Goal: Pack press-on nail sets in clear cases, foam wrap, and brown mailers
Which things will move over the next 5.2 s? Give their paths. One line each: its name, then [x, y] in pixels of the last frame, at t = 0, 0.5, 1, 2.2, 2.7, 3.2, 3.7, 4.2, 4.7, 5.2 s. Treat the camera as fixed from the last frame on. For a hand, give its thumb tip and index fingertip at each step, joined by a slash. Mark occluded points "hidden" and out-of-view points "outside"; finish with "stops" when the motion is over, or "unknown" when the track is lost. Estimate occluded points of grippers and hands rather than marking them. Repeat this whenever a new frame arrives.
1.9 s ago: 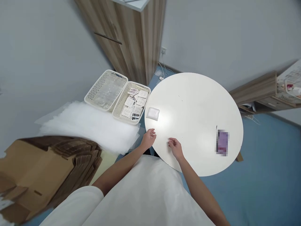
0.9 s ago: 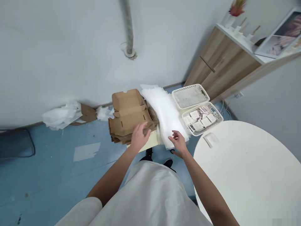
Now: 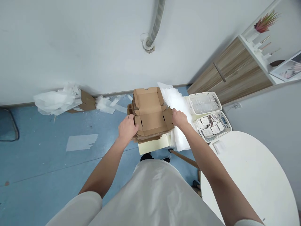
brown cardboard mailer box: [151, 117] [153, 114] [157, 111] [246, 206] [231, 216] outside outside [241, 223] [235, 192] [236, 190]
left hand: [136, 123]/[134, 118] [140, 122]/[134, 113] [145, 130]/[156, 130] [232, 186]/[231, 182] [225, 192]/[224, 189] [221, 202]/[231, 202] [220, 199]/[221, 201] [226, 200]/[238, 189] [221, 178]/[220, 169] [218, 182]/[222, 185]
right hand: [174, 116]/[173, 115] [178, 112]/[177, 109] [186, 110]/[185, 107] outside outside outside outside outside [248, 210]/[240, 206] [249, 203]/[247, 201]

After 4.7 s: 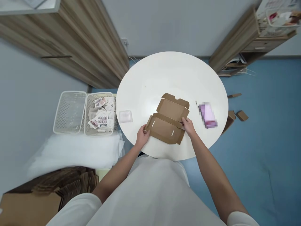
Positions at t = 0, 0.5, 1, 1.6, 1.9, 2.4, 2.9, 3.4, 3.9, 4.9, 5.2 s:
brown cardboard mailer box: [167, 122] [165, 120] [161, 121] [155, 126] [155, 126] [153, 128] [152, 129] [151, 131] [152, 130] [156, 129] [158, 129]
left hand: [150, 131]/[146, 125] [153, 137]/[156, 133] [154, 135]/[156, 119] [142, 139]/[141, 129] [145, 135]/[146, 130] [144, 136]/[143, 131] [142, 137]/[143, 134] [150, 149]/[145, 129] [151, 149]/[145, 129] [149, 146]/[143, 130] [149, 142]/[148, 133]
right hand: [182, 118]/[180, 120] [179, 112]/[178, 113] [169, 121]/[173, 109] [163, 139]/[160, 123] [163, 140]/[158, 124] [161, 142]/[156, 126] [160, 146]/[154, 128] [159, 147]/[153, 129] [164, 140]/[164, 131] [167, 137]/[171, 135] [169, 140]/[170, 137]

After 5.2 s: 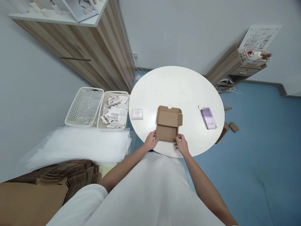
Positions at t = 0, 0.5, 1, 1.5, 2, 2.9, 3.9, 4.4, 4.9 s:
brown cardboard mailer box: [168, 126] [178, 117] [178, 116] [178, 116] [178, 116] [178, 116] [178, 117] [178, 118] [176, 126]
white foam-wrapped nail case: [137, 114] [137, 114] [137, 114] [137, 114] [138, 115] [179, 120] [182, 123] [182, 123] hidden
left hand: [158, 138]/[157, 130] [170, 132]/[166, 122] [169, 134]/[163, 123] [138, 118]/[132, 114] [137, 119]/[134, 115] [170, 122]/[171, 119] [165, 106]/[166, 110] [162, 111]/[167, 113] [170, 124]/[166, 122]
right hand: [177, 137]/[177, 135] [186, 129]/[185, 127] unknown

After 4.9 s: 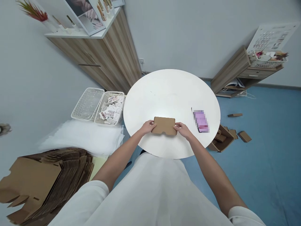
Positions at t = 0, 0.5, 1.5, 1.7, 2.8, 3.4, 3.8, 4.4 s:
brown cardboard mailer box: [164, 126] [165, 127] [164, 127] [165, 127] [165, 128] [161, 131] [149, 125] [137, 117]
left hand: [156, 124]/[155, 122] [154, 128]/[152, 124] [155, 126]/[155, 121] [155, 126]/[156, 122] [155, 130]/[154, 125] [152, 136]/[149, 131] [142, 130]/[139, 125] [129, 123]/[128, 118]
right hand: [175, 126]/[175, 124] [175, 132]/[176, 128] [175, 122]/[179, 130] [175, 121]/[177, 129] [176, 131]/[174, 125] [171, 137]/[173, 132] [155, 131]/[159, 127] [142, 120]/[146, 120]

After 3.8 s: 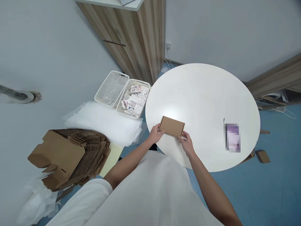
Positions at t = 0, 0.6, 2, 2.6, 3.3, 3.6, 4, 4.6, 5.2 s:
brown cardboard mailer box: [172, 127] [160, 115] [289, 187] [268, 181] hidden hidden hidden hidden hidden
left hand: [164, 131]/[161, 124] [151, 119]/[150, 113] [272, 183]/[275, 172] [248, 183]/[243, 169] [170, 170]/[167, 155] [158, 162]/[156, 150] [150, 144]/[148, 136] [130, 122]/[128, 117] [133, 107]/[129, 104]
right hand: [179, 136]/[182, 131] [165, 120]/[169, 120] [295, 208]/[300, 205] [273, 194]/[280, 187] [184, 171]/[182, 162] [167, 162]/[164, 154] [160, 142]/[159, 137] [142, 122]/[141, 119] [136, 107]/[133, 103]

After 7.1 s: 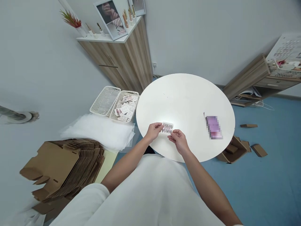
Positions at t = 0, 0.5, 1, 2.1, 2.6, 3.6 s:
card of pink press-on nails: [167, 128] [173, 131] [175, 130] [149, 127] [146, 124] [145, 118]
left hand: [164, 126]/[165, 127] [169, 134]/[168, 134] [171, 136]/[169, 123] [146, 132]/[146, 124] [143, 130]/[142, 121] [142, 126]/[140, 118]
right hand: [173, 133]/[173, 133] [181, 128]/[180, 127] [181, 134]/[182, 130] [153, 131]/[153, 123] [149, 129]/[151, 121] [148, 126]/[152, 121]

